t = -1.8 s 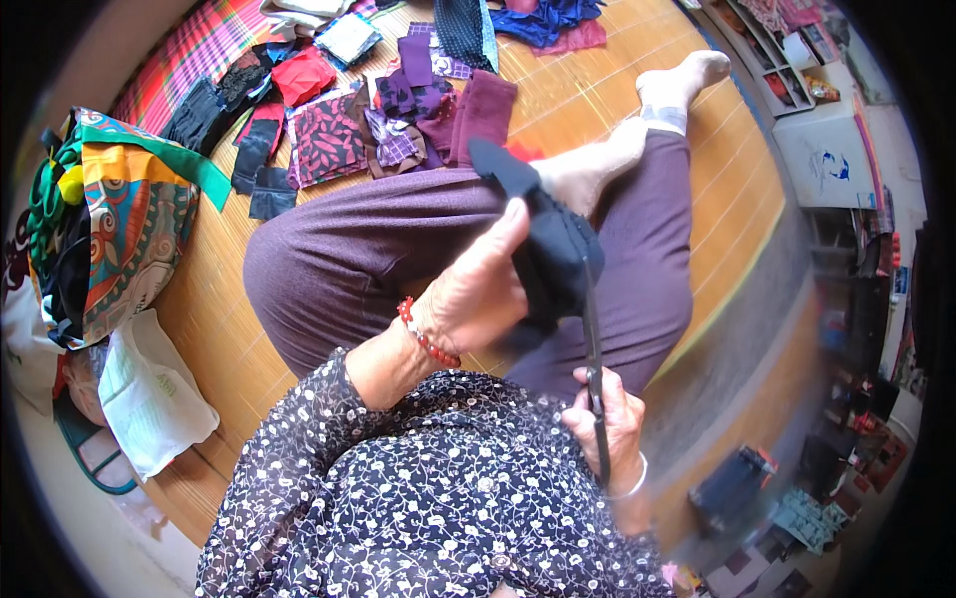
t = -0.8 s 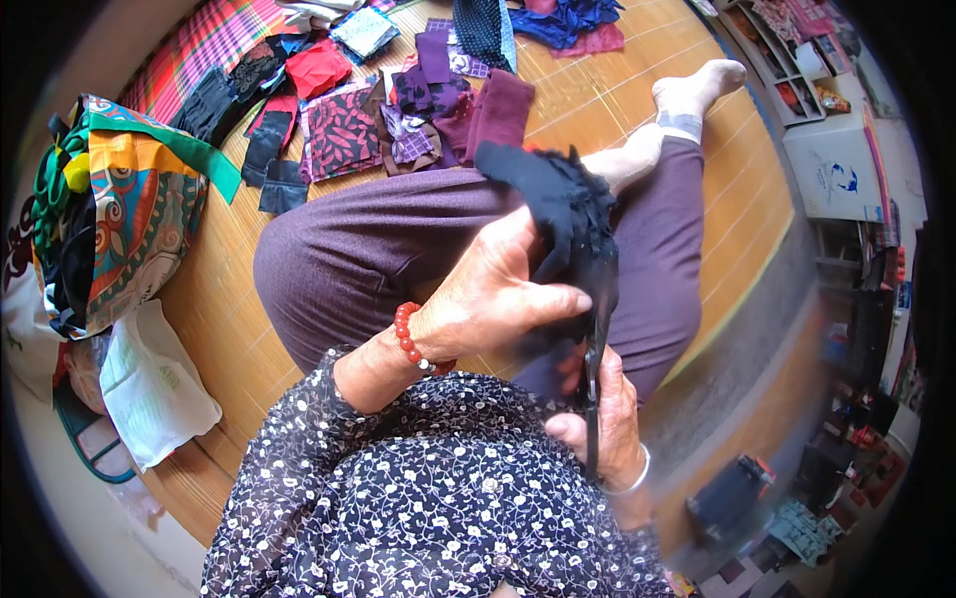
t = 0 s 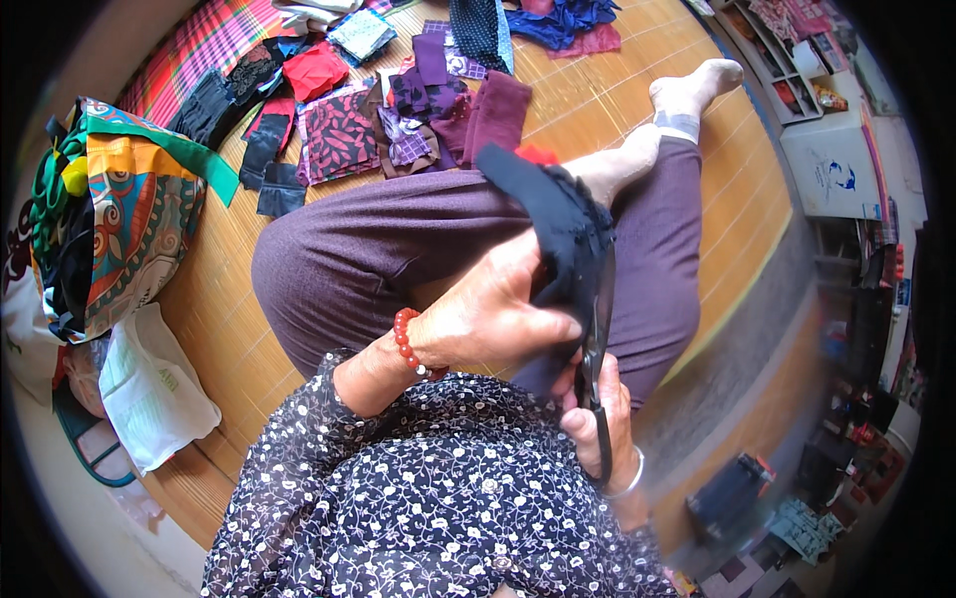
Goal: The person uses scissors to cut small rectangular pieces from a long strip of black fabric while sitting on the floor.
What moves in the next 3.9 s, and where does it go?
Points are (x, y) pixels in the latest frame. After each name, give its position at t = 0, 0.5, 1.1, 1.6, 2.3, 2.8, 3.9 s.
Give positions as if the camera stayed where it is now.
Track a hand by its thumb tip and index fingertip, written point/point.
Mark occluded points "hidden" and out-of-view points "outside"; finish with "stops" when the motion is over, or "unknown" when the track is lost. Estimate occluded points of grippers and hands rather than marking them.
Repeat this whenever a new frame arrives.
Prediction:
black-handled scissors: (595, 368) (592, 371) (601, 393) (613, 394) (613, 383) (611, 382) (598, 360)
long black fabric strip: (568, 239) (563, 243) (543, 281) (552, 258) (555, 265) (573, 262) (559, 248)
left hand: (583, 341)/(598, 256) (576, 334)/(586, 247) (519, 241)/(530, 222) (517, 185)/(556, 193) (511, 220)/(554, 228) (600, 303)/(602, 242) (590, 295)/(596, 227)
right hand: (556, 420)/(576, 347) (550, 396)/(575, 365) (571, 436)/(609, 393) (580, 437)/(619, 395) (579, 423)/(605, 394) (567, 431)/(602, 377) (558, 400)/(571, 360)

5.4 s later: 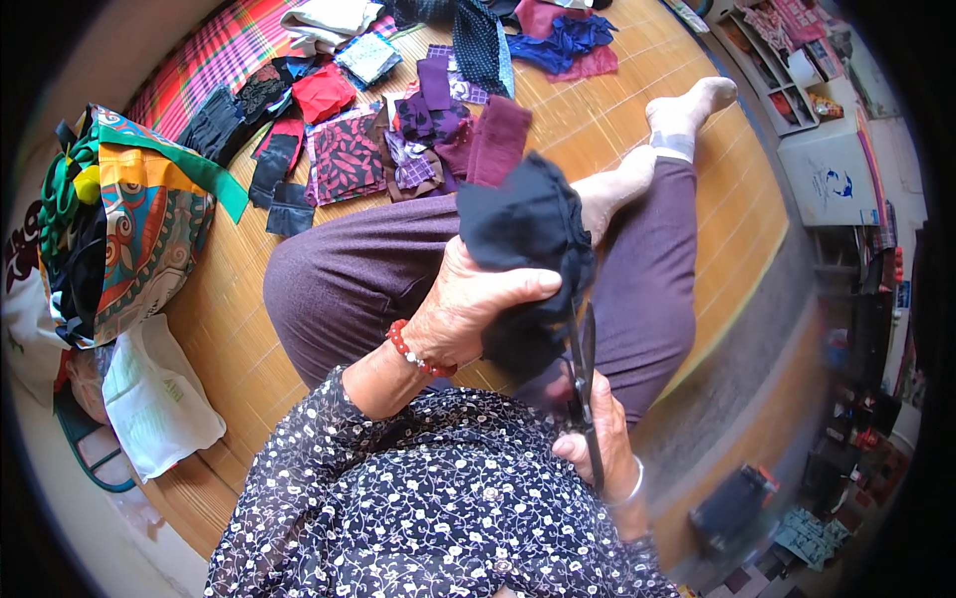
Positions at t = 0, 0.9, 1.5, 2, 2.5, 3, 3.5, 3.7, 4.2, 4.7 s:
black-handled scissors: (584, 386) (573, 363) (579, 359) (583, 359) (578, 360) (575, 354) (572, 342) (573, 333) (568, 337) (595, 336)
long black fabric strip: (529, 247) (519, 250) (532, 250) (529, 252) (526, 244) (523, 255) (524, 276) (527, 283) (520, 286) (519, 306)
left hand: (555, 285)/(556, 232) (548, 305)/(548, 244) (551, 334)/(559, 277) (525, 318)/(536, 222) (553, 266)/(553, 227) (548, 286)/(551, 239) (549, 249)/(540, 233) (552, 259)/(544, 237) (542, 255)/(534, 241) (537, 259)/(541, 254)
right hand: (541, 448)/(571, 362) (529, 406)/(559, 338) (544, 404)/(564, 334) (543, 392)/(561, 355) (540, 409)/(562, 332) (537, 387)/(552, 352) (534, 389)/(554, 322) (535, 371)/(555, 317) (537, 380)/(546, 326) (574, 360)/(568, 322)

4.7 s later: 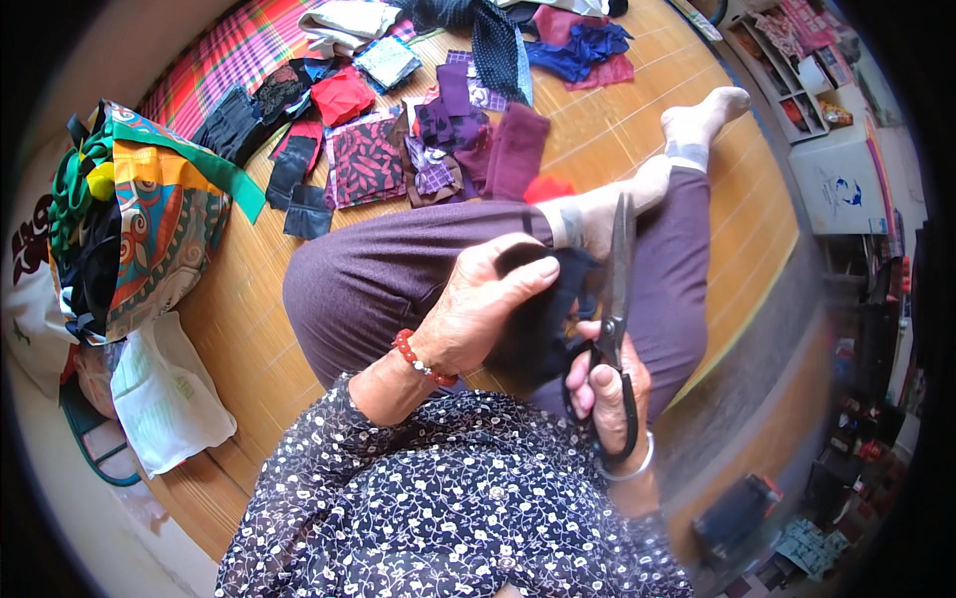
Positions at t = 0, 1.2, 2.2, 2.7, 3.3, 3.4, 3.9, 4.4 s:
black-handled scissors: (609, 344) (623, 399) (591, 418) stops
long black fabric strip: (538, 314) (532, 313) (668, 335) (633, 349) (501, 228) (460, 219) (373, 255) (407, 251)
tangle of thin black fabric trimmings: (592, 278) (592, 278) (592, 278) (592, 278) (592, 278) (592, 278) (546, 297) (855, 225)
left hand: (557, 269)/(560, 264) (512, 229)/(567, 260) (547, 399)/(552, 394) (465, 403)/(463, 393) (110, 307)/(116, 252) (51, 363)/(44, 316) (225, 317)/(234, 294) (363, 303)/(382, 289)
right hand: (590, 368)/(583, 330) (604, 433)/(631, 380) (779, 262)/(773, 266) (798, 273)/(797, 275) (827, 269)/(821, 264) (755, 248)/(745, 245) (586, 295)/(595, 285) (885, 241)/(882, 242)

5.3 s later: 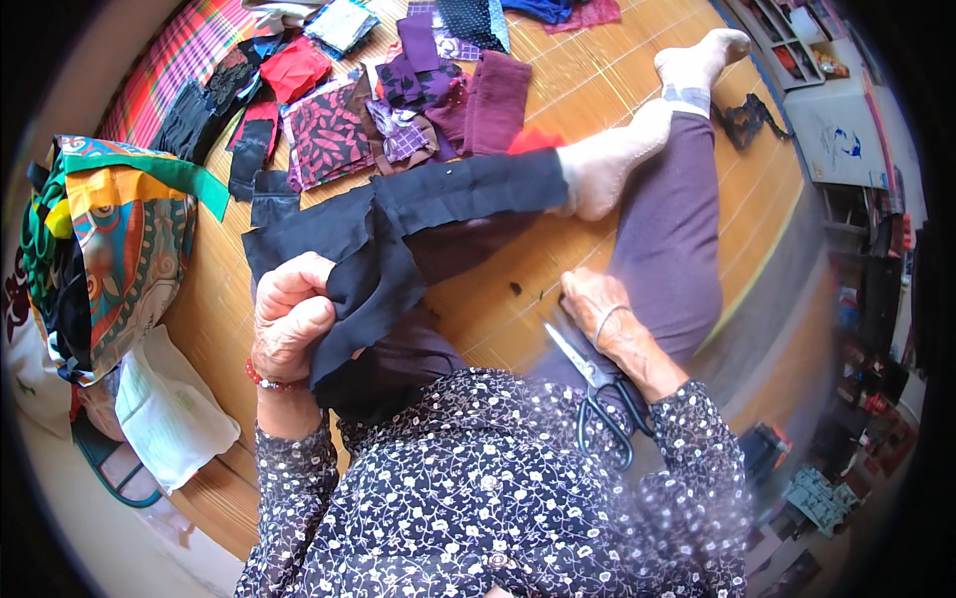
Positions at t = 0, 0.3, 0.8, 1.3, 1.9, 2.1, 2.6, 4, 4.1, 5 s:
long black fabric strip: (366, 247) (347, 254) (380, 238) (367, 247) (416, 230) (527, 268) (561, 286) (514, 251) (506, 220) (419, 200)
left hand: (320, 314)/(337, 286) (324, 311)/(341, 286) (317, 309)/(337, 295) (318, 310)/(337, 288) (454, 370)/(460, 346) (448, 403)/(449, 373) (403, 458)/(414, 393) (262, 311)/(246, 284) (276, 330)/(260, 305) (319, 352)/(304, 317)
right hand: (570, 296)/(575, 285) (542, 277)/(550, 271) (527, 268)/(532, 269) (792, 148)/(797, 148) (510, 278)/(443, 230) (577, 211)/(573, 172) (687, 153)/(679, 123) (782, 188)/(790, 193) (765, 129)/(770, 133) (334, 325)/(322, 295)

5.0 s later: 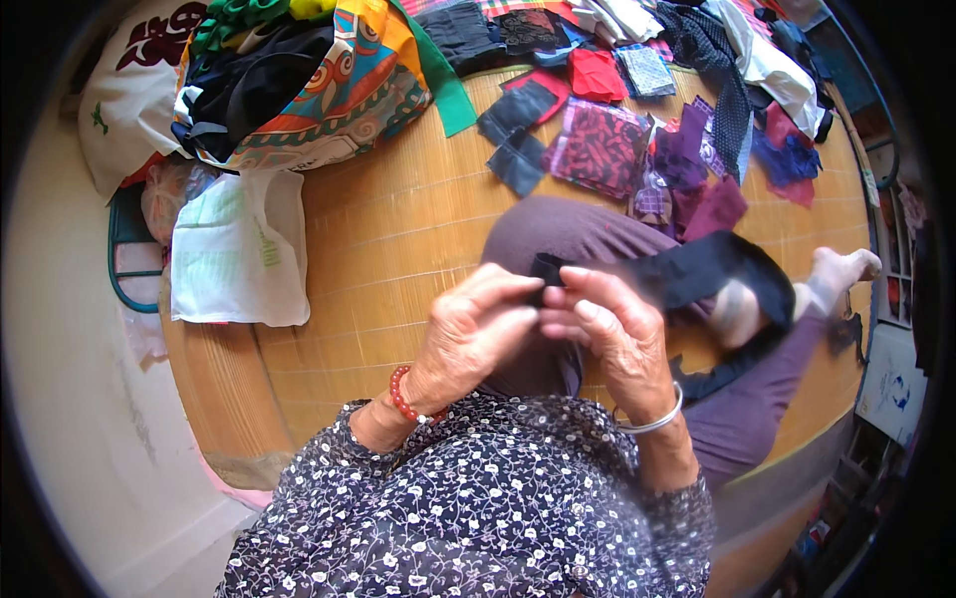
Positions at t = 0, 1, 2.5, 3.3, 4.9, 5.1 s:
long black fabric strip: (702, 269) (716, 265) (760, 269) stops
left hand: (527, 317)/(534, 280) (534, 289)/(535, 281) (667, 257)/(664, 235) (674, 278)/(670, 245) (673, 337)/(688, 295) (688, 336)/(689, 294)
right hand: (576, 307)/(564, 275) (580, 282)/(598, 258) (697, 277)/(714, 269) (697, 303)/(699, 280) (701, 305)/(701, 300) (698, 306)/(700, 302)

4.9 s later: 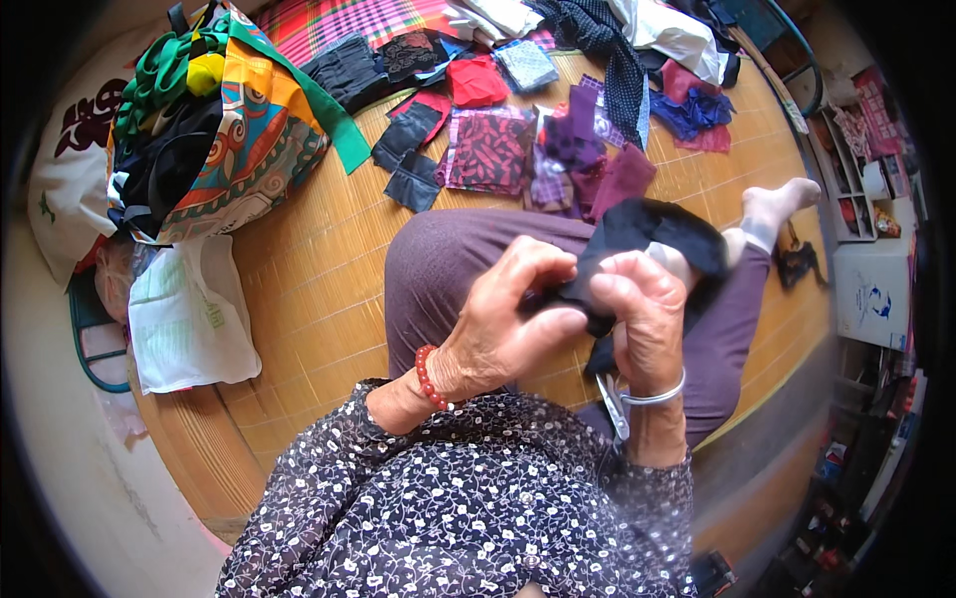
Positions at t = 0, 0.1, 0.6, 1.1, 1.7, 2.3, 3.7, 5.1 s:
black-handled scissors: (615, 414) (615, 414) (615, 414) (615, 414) (615, 414) (615, 414) (628, 438) (620, 444)
long black fabric strip: (654, 227) (651, 228) (652, 224) (657, 227) (644, 225) (620, 228) (606, 240) (569, 283)
left hand: (574, 315)/(578, 270) (588, 310)/(583, 269) (571, 296)/(564, 279) (555, 307)/(560, 281) (480, 290)/(477, 280) (424, 286)/(424, 258) (446, 341)/(437, 315) (266, 310)/(260, 274)
right hand: (597, 276)/(597, 271) (594, 278)/(596, 274) (589, 272)/(584, 278) (561, 296)/(557, 285) (529, 289)/(521, 280) (482, 236)/(485, 234) (611, 479)/(649, 442) (701, 313)/(713, 291)

